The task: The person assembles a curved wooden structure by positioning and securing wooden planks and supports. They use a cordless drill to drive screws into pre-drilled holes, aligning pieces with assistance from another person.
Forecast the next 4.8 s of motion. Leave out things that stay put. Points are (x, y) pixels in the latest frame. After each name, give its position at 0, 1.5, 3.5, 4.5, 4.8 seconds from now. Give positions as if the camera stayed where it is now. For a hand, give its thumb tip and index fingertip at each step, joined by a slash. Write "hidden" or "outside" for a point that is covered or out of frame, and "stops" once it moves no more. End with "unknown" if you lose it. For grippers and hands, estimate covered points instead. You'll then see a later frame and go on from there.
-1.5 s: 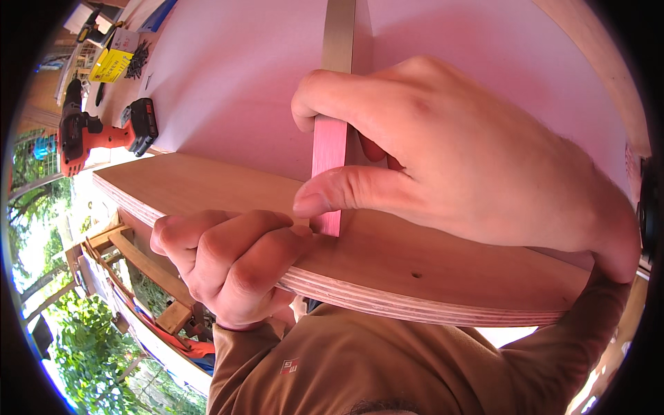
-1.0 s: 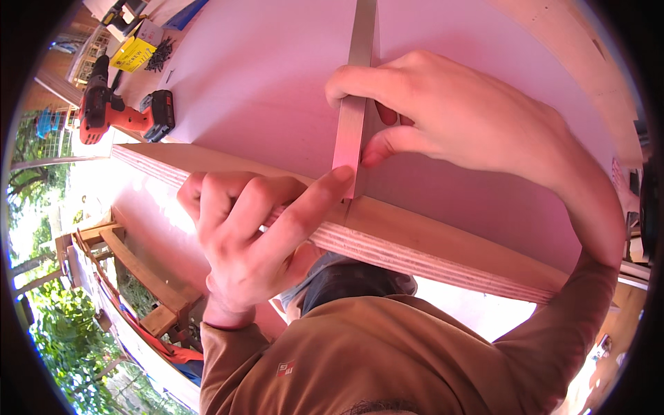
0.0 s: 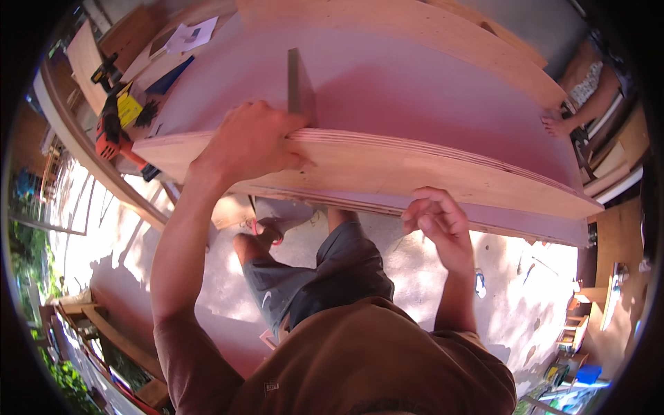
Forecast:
long plywood plank: (373, 168) (401, 186) (384, 44) (363, 77) (386, 87)
small laminated plywood panel: (300, 93) (325, 105) (197, 290) (203, 265) (197, 243)
left hand: (297, 162)/(292, 134) (299, 191)/(288, 147) (170, 306)/(171, 304) (166, 304)/(168, 297) (164, 279)/(166, 272)
right hand: (422, 217)/(416, 195) (508, 216)/(496, 192) (392, 39)/(384, 4) (413, 80)/(420, 57) (441, 97)/(442, 81)

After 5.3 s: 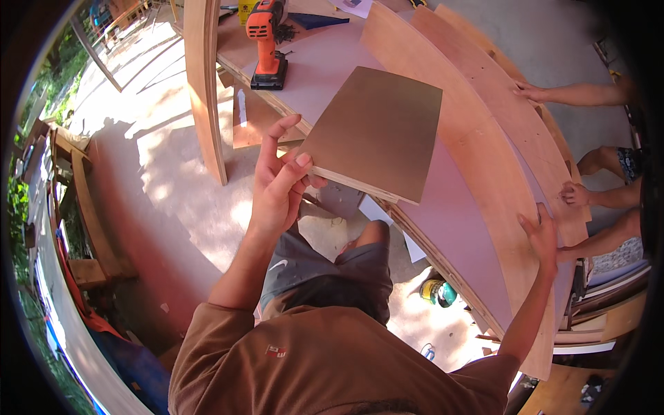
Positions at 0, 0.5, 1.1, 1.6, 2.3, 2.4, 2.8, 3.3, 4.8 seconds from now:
long plywood plank: (493, 171) (481, 156) (496, 189) (462, 137) (457, 131) (458, 122) (460, 124) (445, 100) (500, 203)
small laminated plywood panel: (373, 135) (365, 139) (336, 157) (337, 174) (339, 179) (334, 179) (320, 173) (319, 173) (475, 297)
left hand: (302, 155)/(298, 120) (296, 173)/(306, 144) (274, 177)/(284, 150) (271, 192)/(280, 165) (275, 199)/(285, 171) (274, 198)/(282, 169) (264, 194)/(272, 165) (266, 189)/(278, 163) (407, 284)/(431, 253)
right hand: (521, 217)/(531, 211) (503, 180)/(518, 173) (530, 242)/(539, 252) (498, 169)/(508, 169) (503, 164)/(511, 156) (503, 168)/(511, 161) (503, 171)/(513, 165) (503, 158)/(514, 152) (471, 353)/(479, 300)

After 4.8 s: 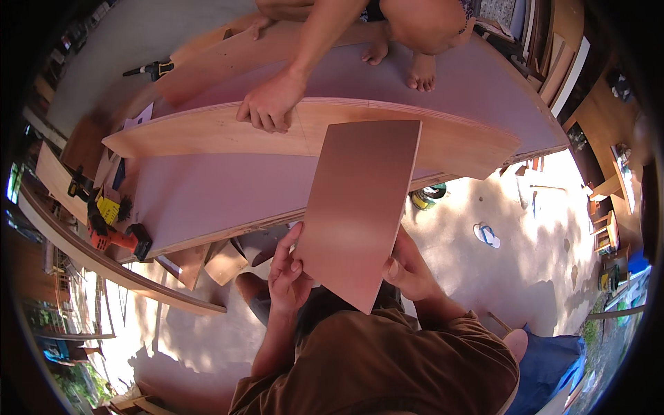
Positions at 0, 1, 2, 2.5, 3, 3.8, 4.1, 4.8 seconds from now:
small laminated plywood panel: (358, 207) (388, 165) (329, 187) (317, 191) (329, 206) (384, 127) (420, 95) (439, 64)
left hand: (297, 265)/(296, 223) (336, 227)/(337, 183) (299, 255)/(267, 209) (296, 277)/(254, 218) (276, 270)/(274, 217) (321, 189)/(357, 147) (370, 139)/(377, 121) (381, 122)/(350, 114)
right hand: (384, 265)/(367, 204) (394, 214)/(415, 128) (361, 205)/(354, 176) (364, 197)/(345, 189) (385, 225)/(353, 192) (392, 69)/(397, 18) (454, 32)/(449, 10) (464, 24)/(471, 26)

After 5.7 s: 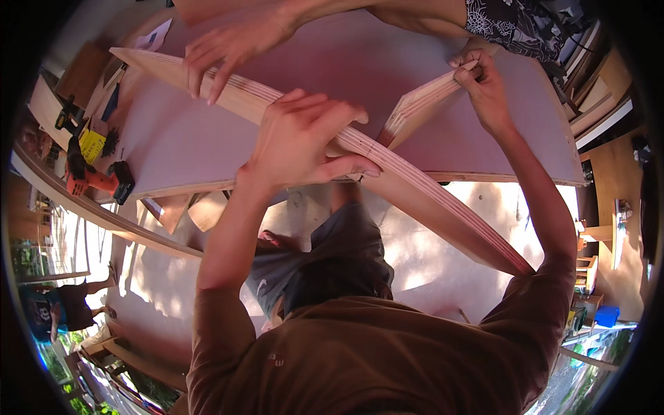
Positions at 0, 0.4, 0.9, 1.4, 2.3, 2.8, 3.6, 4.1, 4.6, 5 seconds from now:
long plywood plank: (311, 135) (314, 130) (255, 106) (253, 110) (268, 112) (296, 116) stops
small laminated plywood panel: (423, 106) (415, 106) (430, 100) (418, 92) (410, 93) (414, 89) (408, 97) stops
orange and black cordless drill: (93, 178) (93, 178) (93, 178) (93, 178) (93, 178) (93, 178) (124, 216) (305, 258) (314, 258) (317, 259)
left hand: (370, 174)/(355, 119) (373, 169)/(385, 103) (384, 166)/(380, 126) (383, 156)/(379, 114) (377, 156)/(367, 119) (165, 163)/(143, 161) (130, 209)/(122, 198) (305, 264)/(292, 248) (318, 265)/(306, 245) (313, 260)/(306, 249)
right hand: (452, 68)/(461, 58) (426, 77)/(437, 64) (427, 91)/(431, 73) (417, 113)/(408, 96) (389, 138)/(396, 86) (391, 133)/(399, 90) (383, 138)/(396, 96) (375, 139)/(388, 99) stops

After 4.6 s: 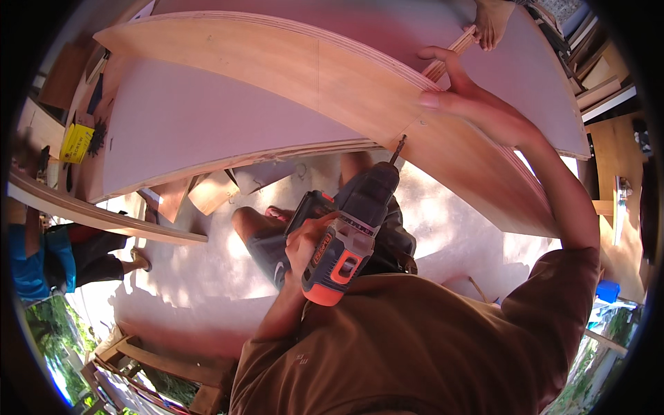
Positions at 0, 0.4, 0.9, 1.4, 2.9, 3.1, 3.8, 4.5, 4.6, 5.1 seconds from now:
long plywood plank: (317, 75) (318, 75) (320, 74) (322, 74) (325, 74) (333, 73) (314, 67) (319, 74) (323, 73) (325, 65)
orange and black cordless drill: (344, 234) (349, 236) (349, 236) (347, 239) (112, 129) stops
black screw: (110, 145) (110, 145) (110, 145) (110, 145) (110, 145) (110, 145) (178, 128) (415, 130) (415, 125) (420, 123)
left hand: (346, 241)/(332, 220) (340, 237)/(333, 225) (343, 238)/(332, 226) (345, 241)/(334, 229) (141, 127)/(126, 120) (113, 149)/(111, 150) (101, 193)/(89, 190) (411, 141)/(403, 137) (416, 138)/(408, 134) (427, 134)/(417, 136)
right hand: (422, 98)/(419, 56) (425, 99)/(419, 59) (427, 98)/(420, 61) (429, 96)/(420, 60) (438, 104)/(434, 53) (435, 101)/(428, 49) (433, 106)/(430, 56) (420, 100)/(417, 55) (421, 102)/(417, 56) (433, 97)/(426, 53)

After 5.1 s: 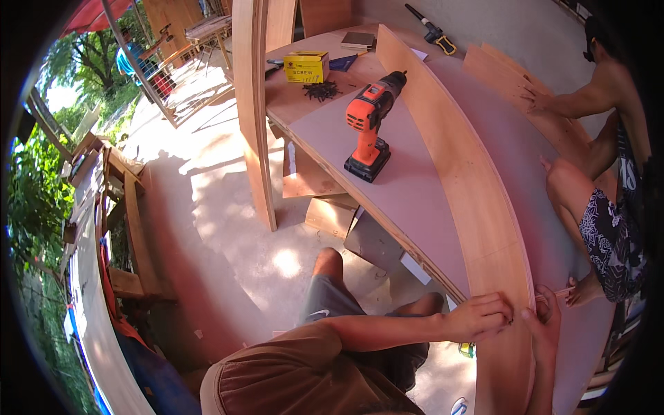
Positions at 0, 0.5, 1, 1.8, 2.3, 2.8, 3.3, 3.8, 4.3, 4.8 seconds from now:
small laminated plywood panel: (554, 297) (549, 298) (550, 298) (549, 297) (548, 298) (548, 299) (544, 300) (539, 298) (539, 295) (541, 293)
orange and black cordless drill: (369, 124) (369, 124) (370, 119) (404, 334) (406, 342) (408, 344) (407, 346) (411, 347) stops
left hand: (505, 328)/(502, 325) (382, 209)/(363, 192) (386, 120)/(375, 102) (398, 337)/(409, 308) (402, 350)/(416, 313) (404, 350)/(422, 314) (401, 357)/(422, 322) (404, 356)/(425, 324) (413, 352)/(423, 323) (410, 346)/(423, 324)

